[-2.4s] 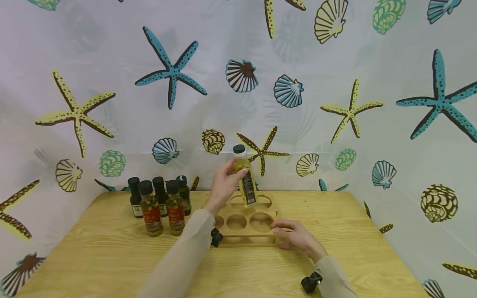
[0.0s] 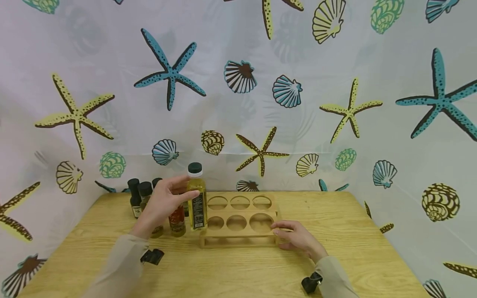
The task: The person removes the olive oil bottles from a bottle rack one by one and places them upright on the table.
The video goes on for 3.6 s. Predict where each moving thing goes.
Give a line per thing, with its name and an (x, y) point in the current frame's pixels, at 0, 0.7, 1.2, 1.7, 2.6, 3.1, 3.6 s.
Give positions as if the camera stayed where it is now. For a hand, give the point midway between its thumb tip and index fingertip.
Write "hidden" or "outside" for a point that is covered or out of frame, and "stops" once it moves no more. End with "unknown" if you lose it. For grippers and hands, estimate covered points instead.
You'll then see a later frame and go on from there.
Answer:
yellow olive oil bottle with black label: (197, 198) (173, 206) (160, 212) (148, 215) (125, 218) (123, 214) (122, 211)
left hand: (188, 179) (164, 186) (152, 193) (139, 195) (120, 197) (116, 195) (115, 192)

